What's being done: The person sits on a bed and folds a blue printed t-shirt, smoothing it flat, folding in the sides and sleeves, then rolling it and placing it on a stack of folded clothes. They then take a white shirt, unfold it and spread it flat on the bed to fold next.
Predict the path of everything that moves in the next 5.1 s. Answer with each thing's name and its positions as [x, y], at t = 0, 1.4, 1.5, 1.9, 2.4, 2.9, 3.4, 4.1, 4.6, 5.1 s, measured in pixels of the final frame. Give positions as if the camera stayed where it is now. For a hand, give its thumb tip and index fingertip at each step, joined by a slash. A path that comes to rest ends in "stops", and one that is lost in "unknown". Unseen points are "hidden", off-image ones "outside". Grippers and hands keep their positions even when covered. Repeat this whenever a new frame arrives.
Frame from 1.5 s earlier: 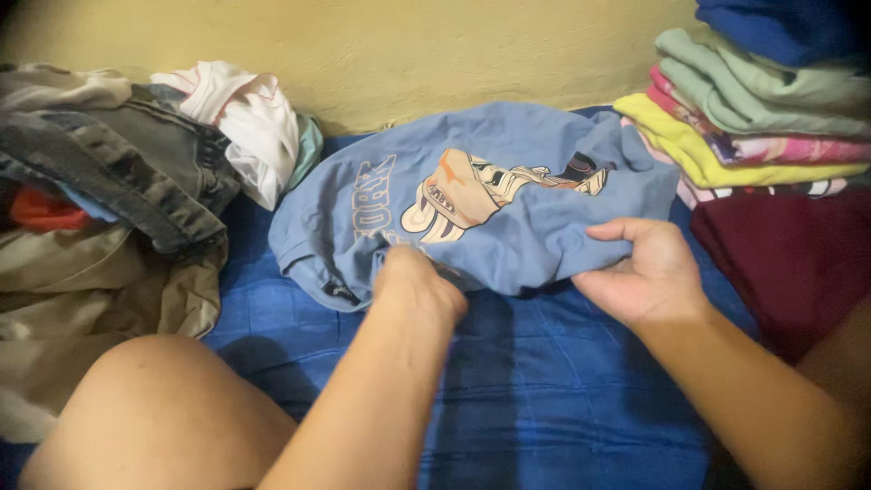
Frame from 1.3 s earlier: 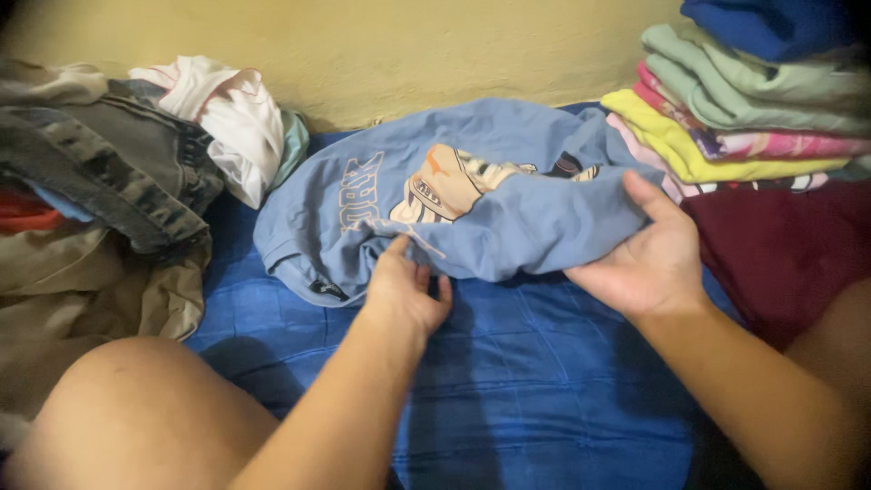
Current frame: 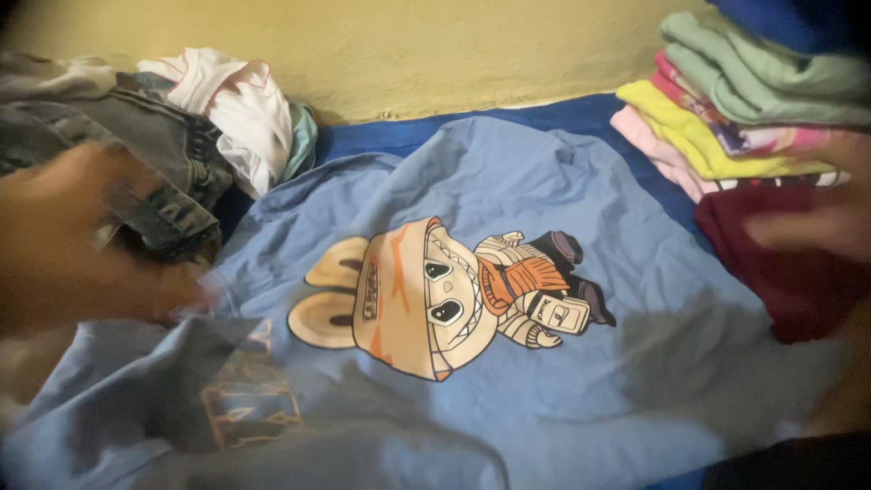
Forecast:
blue printed t-shirt: [456, 313] [456, 313] [456, 313] [474, 313] [461, 284] [454, 278] [454, 278] [453, 294] [443, 299] [474, 242]
left hand: [227, 164]/[188, 105] [257, 259]/[231, 219] [301, 214]/[269, 160] [356, 205]/[311, 184] [299, 120]/[295, 138] [429, 182]/[416, 137] [390, 218]/[359, 182] [294, 249]/[244, 239] [343, 290]/[326, 289] [355, 164]/[330, 155]

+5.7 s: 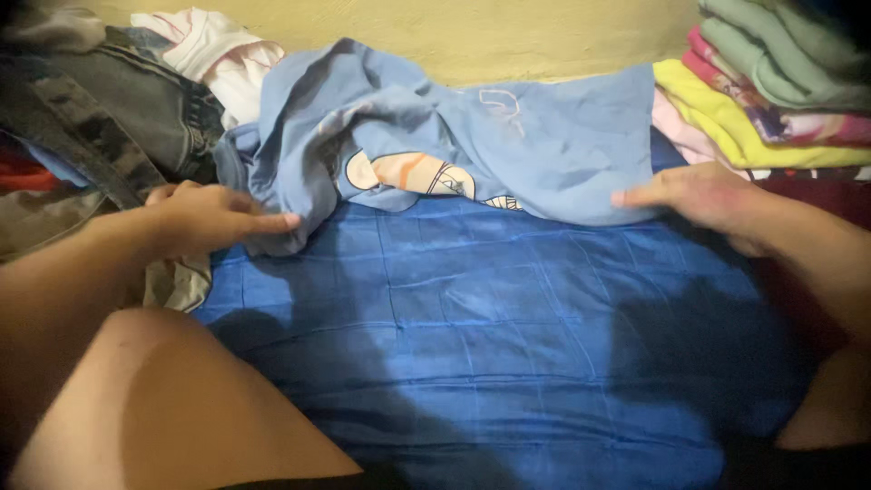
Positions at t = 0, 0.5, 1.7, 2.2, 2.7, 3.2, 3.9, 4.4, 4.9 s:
blue printed t-shirt: [442, 150] [446, 149] [476, 216] [456, 262] [472, 272] [454, 262] [453, 237] [448, 241] [441, 243]
left hand: [301, 225]/[263, 221] [319, 130]/[299, 170] [350, 199]/[372, 209] [382, 282]/[355, 248] [352, 188]/[339, 177] [385, 149]/[373, 147] [351, 138]/[333, 94] [257, 189]/[228, 177] [217, 153]/[213, 154]
right hand: [623, 187]/[635, 196] [608, 200]/[601, 166] [586, 236]/[585, 245] [596, 267]/[589, 223] [642, 224]/[630, 213] [630, 154]/[654, 124] [684, 89]/[694, 80] [532, 300]/[529, 250] [558, 302]/[549, 283]

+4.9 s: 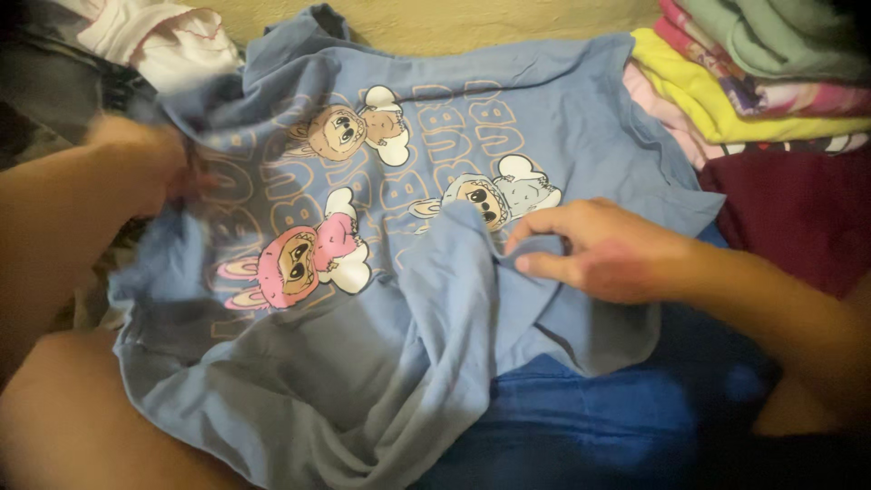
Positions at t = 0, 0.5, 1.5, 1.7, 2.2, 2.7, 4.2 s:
blue printed t-shirt: [408, 225] [421, 241] [414, 196] [412, 179] [407, 175] [415, 174] [429, 205]
left hand: [176, 145]/[172, 147] [466, 322]/[436, 239] [299, 109]/[259, 92] [325, 129]/[249, 95] [245, 319]/[207, 284] [169, 181]/[178, 180] [343, 207]/[302, 150]
right hand: [527, 278]/[519, 259] [650, 361]/[622, 343] [638, 146]/[633, 130] [622, 140]/[631, 85] [661, 194]/[707, 175] [683, 118]/[711, 98] [541, 209]/[535, 171]

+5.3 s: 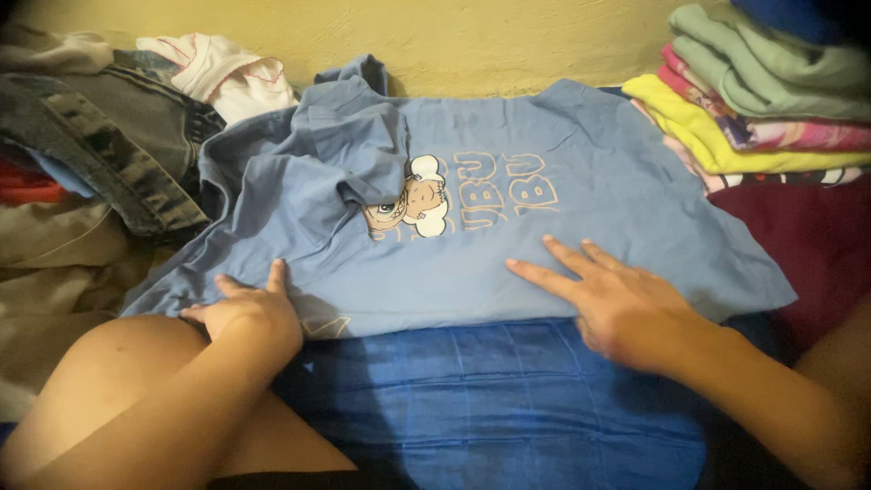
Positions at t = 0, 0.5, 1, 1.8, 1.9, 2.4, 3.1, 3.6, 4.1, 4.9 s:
blue printed t-shirt: [463, 215] [463, 215] [463, 215] [477, 214] [480, 213] [482, 217] [468, 222] [462, 220] [472, 224] [470, 227]
left hand: [284, 332]/[272, 260] [368, 305]/[366, 263] [412, 286]/[368, 258] [367, 167]/[349, 139] [376, 152]/[353, 122] [342, 153]/[336, 181] [457, 217]/[475, 188] [392, 249]/[419, 203] [280, 277]/[291, 244] [281, 299]/[282, 262]
right hand: [586, 317]/[510, 260] [575, 304]/[531, 256] [597, 261]/[610, 215] [547, 252]/[546, 217] [544, 254]/[537, 219] [542, 260]/[535, 225] [488, 196]/[508, 174] [531, 181]/[520, 181] [589, 162]/[571, 167] [615, 218]/[613, 226]

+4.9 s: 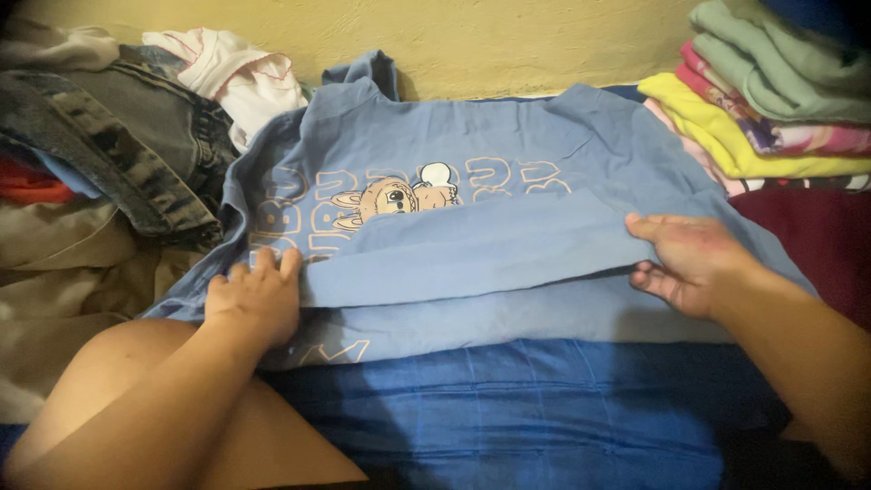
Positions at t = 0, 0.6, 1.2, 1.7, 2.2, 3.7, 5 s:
blue printed t-shirt: [476, 229] [482, 228] [482, 228] [488, 227] [482, 229] [480, 264] [499, 252]
left hand: [284, 300]/[287, 262] [325, 279]/[270, 265] [263, 225]/[188, 208] [266, 200]/[229, 170] [424, 269]/[378, 221] [283, 205]/[259, 179] [290, 17]/[323, 33]
right hand: [625, 220]/[623, 228] [549, 245]/[542, 213] [569, 242]/[573, 203] [504, 315]/[490, 264] [579, 342]/[509, 284] [607, 184]/[636, 150] [658, 171]/[656, 145]

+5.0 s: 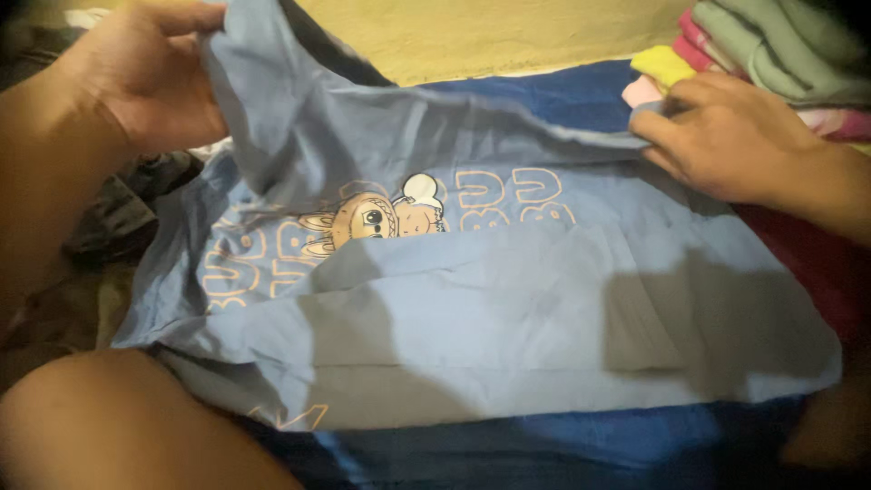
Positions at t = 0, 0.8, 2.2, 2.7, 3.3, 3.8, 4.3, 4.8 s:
blue printed t-shirt: [483, 259] [478, 314] [478, 307] [481, 306] [479, 317] [479, 317] [482, 315] [472, 315]
left hand: [232, 6]/[275, 23] [260, 261]/[235, 280] [473, 280]/[456, 231] [421, 251]/[445, 207] [413, 317]/[480, 262] [420, 325]/[427, 263] [292, 262]/[234, 245] [284, 210]/[265, 188]
right hand: [653, 158]/[650, 130] [686, 229]/[665, 211] [687, 197]/[737, 173] [744, 167]/[745, 195] [614, 219]/[617, 183] [557, 251]/[559, 214] [414, 329]/[406, 283] [402, 315]/[402, 270]

